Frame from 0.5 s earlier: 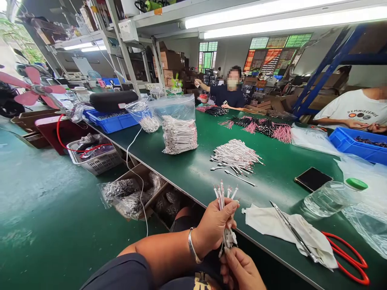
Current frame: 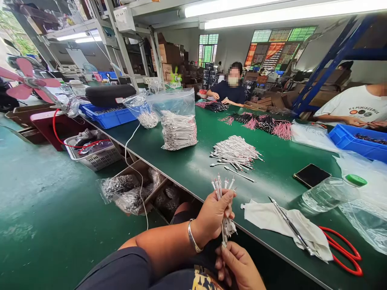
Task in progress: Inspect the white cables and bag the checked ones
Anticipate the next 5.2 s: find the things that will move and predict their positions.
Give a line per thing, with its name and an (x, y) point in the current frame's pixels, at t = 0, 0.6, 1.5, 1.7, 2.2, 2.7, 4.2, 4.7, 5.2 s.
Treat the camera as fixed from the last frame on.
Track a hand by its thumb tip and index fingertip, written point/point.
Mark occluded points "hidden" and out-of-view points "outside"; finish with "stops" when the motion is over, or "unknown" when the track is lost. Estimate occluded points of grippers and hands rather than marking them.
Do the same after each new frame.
bunch of short white cables: (224, 211) (225, 207) (230, 214) (230, 213) (230, 213) (230, 213) (234, 189) (233, 192) (233, 193)
red-handled scissors: (334, 248) (334, 248) (334, 248) (334, 248) (334, 248) (334, 248) (334, 248) (338, 237) (373, 262)
left hand: (234, 192)/(234, 196) (239, 199)/(236, 203) (245, 214)/(241, 217) (244, 213)/(241, 216) (244, 213)/(242, 216) (244, 213)/(241, 216) (243, 186)/(242, 187) (245, 188)/(243, 189) (244, 188)/(245, 191)
right hand: (222, 246)/(215, 255) (239, 232)/(234, 244) (251, 218)/(246, 209) (252, 219)/(245, 209) (251, 220)/(246, 213) (249, 219)/(243, 214) outside (357, 253)/(339, 241) (377, 274)/(377, 264)

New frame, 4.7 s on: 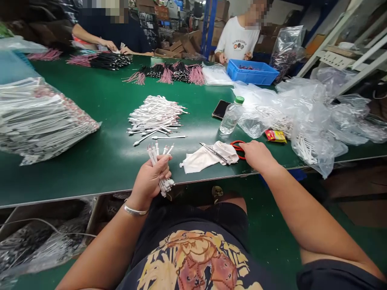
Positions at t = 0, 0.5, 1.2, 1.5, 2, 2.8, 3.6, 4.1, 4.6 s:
bunch of short white cables: (160, 168) (161, 170) (161, 170) (161, 170) (161, 171) (161, 171) (161, 171) (161, 173) (161, 186)
red-handled scissors: (238, 148) (251, 151) (200, 171) (198, 171) (197, 171) (197, 171) (196, 171) (238, 157) hidden
left hand: (169, 158)/(170, 159) (169, 158)/(173, 159) (169, 163)/(174, 166) (170, 164)/(174, 167) (170, 164)/(175, 168) (170, 165)/(175, 168) (170, 165)/(175, 168) (170, 164)/(175, 167) (171, 172)/(176, 176)
right hand: (246, 151)/(239, 150) (254, 156)/(253, 151) (195, 185)/(203, 170) (193, 185)/(201, 171) (192, 180)/(204, 171) (192, 179)/(206, 172) (191, 178)/(206, 173) (227, 165)/(234, 156) unknown

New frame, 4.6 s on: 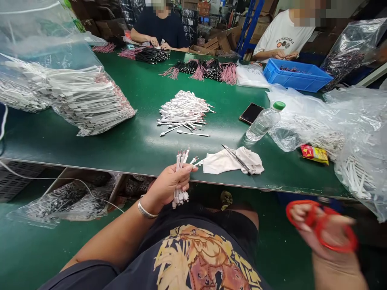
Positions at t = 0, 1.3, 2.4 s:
bunch of short white cables: (181, 177) (186, 184) (190, 187)
left hand: (193, 167)/(196, 171) (198, 185)/(201, 188) (201, 194)/(205, 196)

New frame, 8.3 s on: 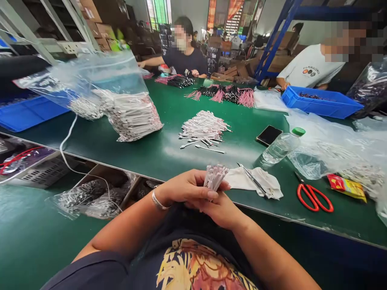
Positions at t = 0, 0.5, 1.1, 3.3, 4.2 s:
bunch of short white cables: (213, 180) (215, 205) (214, 205) hidden (220, 210)
left hand: (218, 198)/(227, 189) (222, 199)/(224, 196) (217, 202)/(215, 215) (217, 206)/(227, 209) (222, 207)/(221, 222)
right hand: (195, 199)/(189, 200) (210, 223)/(203, 222) (213, 217)/(204, 217) unknown

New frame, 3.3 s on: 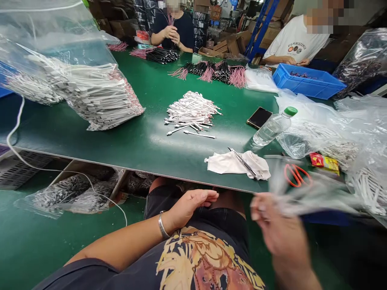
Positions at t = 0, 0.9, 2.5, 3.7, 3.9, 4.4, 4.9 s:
left hand: (208, 193)/(218, 195) (213, 194)/(212, 208) (224, 199)/(214, 214) (209, 191)/(208, 207) (209, 190)/(208, 207) (211, 191)/(211, 203) (213, 193)/(211, 201)

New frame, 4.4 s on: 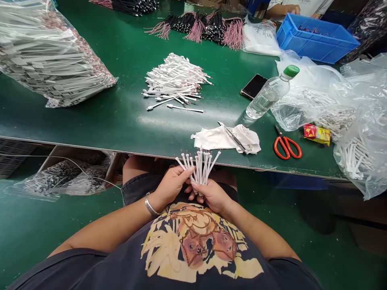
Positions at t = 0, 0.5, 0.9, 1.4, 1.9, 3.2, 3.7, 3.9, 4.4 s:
bunch of short white cables: (198, 172) (199, 171) (199, 170) (198, 170) (196, 170) (195, 169) (194, 166) (192, 157) (176, 126)
left hand: (195, 168)/(196, 179) (197, 170)/(196, 178) (201, 170)/(199, 175) (206, 175)/(202, 177) (200, 173)/(197, 181) (200, 172)/(197, 181) (208, 169)/(209, 163) (208, 159)/(208, 160) (187, 128)/(200, 127)
right hand: (192, 183)/(186, 182) (191, 182)/(188, 186) (191, 182)/(188, 188) (189, 185)/(187, 190) (191, 184)/(188, 190) (190, 183)/(187, 190) (185, 182)/(182, 193) (182, 176)/(178, 185) (199, 126)/(195, 112)

